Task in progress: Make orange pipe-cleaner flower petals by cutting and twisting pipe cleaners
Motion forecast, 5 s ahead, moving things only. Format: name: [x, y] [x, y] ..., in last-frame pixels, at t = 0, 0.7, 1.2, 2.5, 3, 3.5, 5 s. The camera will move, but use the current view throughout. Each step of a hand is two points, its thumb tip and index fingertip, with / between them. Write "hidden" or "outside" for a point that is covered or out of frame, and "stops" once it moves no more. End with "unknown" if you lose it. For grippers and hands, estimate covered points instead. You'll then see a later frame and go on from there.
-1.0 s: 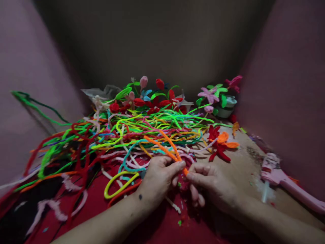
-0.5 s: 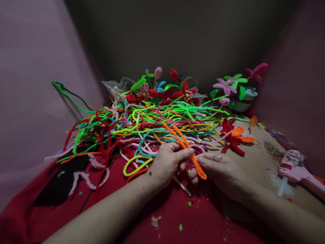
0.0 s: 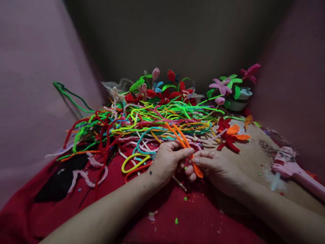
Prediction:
orange pipe cleaner: [188, 150] [194, 152] [201, 145] [200, 148] [195, 154] [190, 180] [197, 163]
left hand: [195, 149]/[191, 156] [189, 153]/[195, 151] [204, 161]/[204, 165] [204, 170]/[195, 165] [192, 153]/[196, 153] [194, 170]/[192, 168] [195, 165]/[191, 175]
right hand: [192, 160]/[189, 164] [195, 156]/[195, 161] [201, 149]/[197, 152] [198, 154]/[197, 159] [195, 158]/[196, 167] [194, 170]/[198, 179] [200, 170]/[200, 181]

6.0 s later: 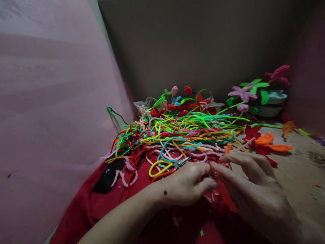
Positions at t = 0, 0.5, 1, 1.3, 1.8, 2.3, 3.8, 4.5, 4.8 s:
orange pipe cleaner: [224, 190] [216, 184] [214, 177] [212, 174] [215, 173] [216, 172] stops
scissors with yellow and red handles: [172, 167] [172, 167] [172, 167] [172, 167] [172, 167] [172, 167] [177, 177] [188, 180] [188, 181]
left hand: [217, 182]/[212, 188] [212, 168]/[206, 175] [213, 164]/[209, 171] [211, 162]/[208, 168] [211, 159]/[206, 164] [214, 164]/[209, 167] [165, 184]/[165, 180] [170, 184]/[173, 187] [170, 183]/[173, 187]
right hand: [223, 177]/[213, 168] [212, 177]/[213, 189] [213, 176]/[214, 186] [213, 178]/[209, 180] [214, 176]/[210, 179] [214, 175]/[214, 176] [217, 171]/[221, 170] [217, 174]/[221, 175] [217, 175]/[220, 176]

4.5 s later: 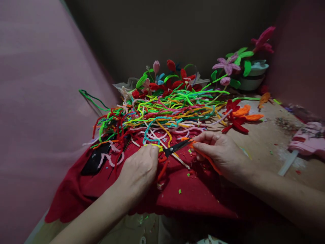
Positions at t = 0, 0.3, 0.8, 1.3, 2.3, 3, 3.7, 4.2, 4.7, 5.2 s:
orange pipe cleaner: [194, 144] [193, 144] [193, 145] [194, 144] [190, 145] [199, 134] [196, 141] [192, 144] stops
scissors with yellow and red handles: [166, 153] [166, 154] [165, 154] [154, 143] [146, 139] stops
left hand: [151, 159]/[155, 162] [151, 158]/[155, 162] [149, 159]/[154, 162] [141, 152]/[145, 150] [188, 135]/[189, 142] [186, 146]/[198, 145] [192, 149]/[196, 147] [185, 151]/[185, 155] [187, 153]/[186, 157] [187, 154]/[187, 157]
right hand: [192, 145]/[196, 145] [192, 145]/[195, 146] [192, 146]/[195, 148] [192, 145]/[197, 147] [192, 144]/[188, 158] [196, 138]/[197, 140] [195, 149]/[193, 148] [193, 155]/[196, 156] [192, 155]/[195, 158] [193, 155]/[193, 154]

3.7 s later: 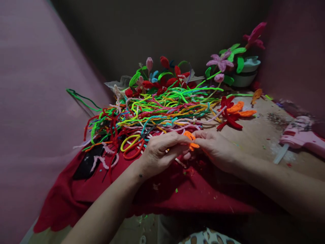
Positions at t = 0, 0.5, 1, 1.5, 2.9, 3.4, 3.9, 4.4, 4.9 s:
left hand: [187, 148]/[191, 146] [180, 150]/[181, 154] [182, 152]/[182, 156] [182, 153]/[182, 156] [194, 158]/[189, 145] [183, 154]/[186, 158] [185, 159]/[193, 163] [182, 154]/[185, 155] [187, 150]/[189, 151]
right hand: [190, 148]/[188, 147] [188, 154]/[192, 154] [188, 154]/[191, 157] [189, 154]/[188, 153] [187, 142]/[187, 149] [186, 142]/[189, 148] [185, 144]/[188, 148] [186, 142]/[186, 144] [189, 138]/[188, 139]

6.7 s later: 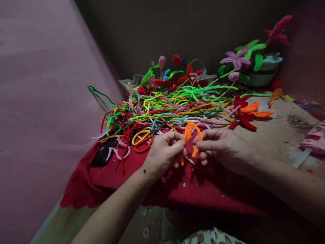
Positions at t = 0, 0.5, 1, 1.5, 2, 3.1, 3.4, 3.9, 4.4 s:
orange pipe cleaner: [191, 134] [196, 134] [196, 135] [196, 136] [196, 137] [196, 137] [198, 143] [199, 142] [195, 141]
left hand: [188, 141]/[186, 144] [197, 148]/[194, 149] [198, 149]/[193, 150] [197, 150]/[192, 149] [197, 151]/[192, 148] [194, 144]/[197, 144] [194, 150]/[196, 152] [187, 152]/[188, 157] [188, 149]/[189, 151]
right hand: [197, 146]/[196, 146] [201, 135]/[204, 138] [199, 140]/[202, 143] [201, 135]/[205, 140] [204, 141]/[203, 140] [199, 140]/[193, 135] [197, 145]/[196, 142] [197, 141]/[200, 142] [194, 143]/[194, 146]

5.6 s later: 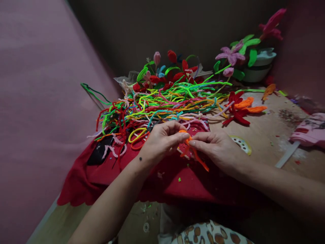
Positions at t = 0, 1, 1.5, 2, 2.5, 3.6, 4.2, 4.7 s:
left hand: [190, 135]/[188, 137] [190, 138]/[185, 144] [190, 142]/[188, 145] [188, 145]/[189, 143] [190, 142]/[191, 141] [188, 132]/[186, 136] [188, 132]/[186, 140] [187, 130]/[188, 138]
right hand: [188, 142]/[191, 154] [191, 145]/[190, 152] [191, 141]/[191, 144] [193, 143]/[190, 146] [192, 142]/[193, 143] [187, 145]/[192, 152] [186, 146]/[190, 155] [188, 142]/[190, 152]

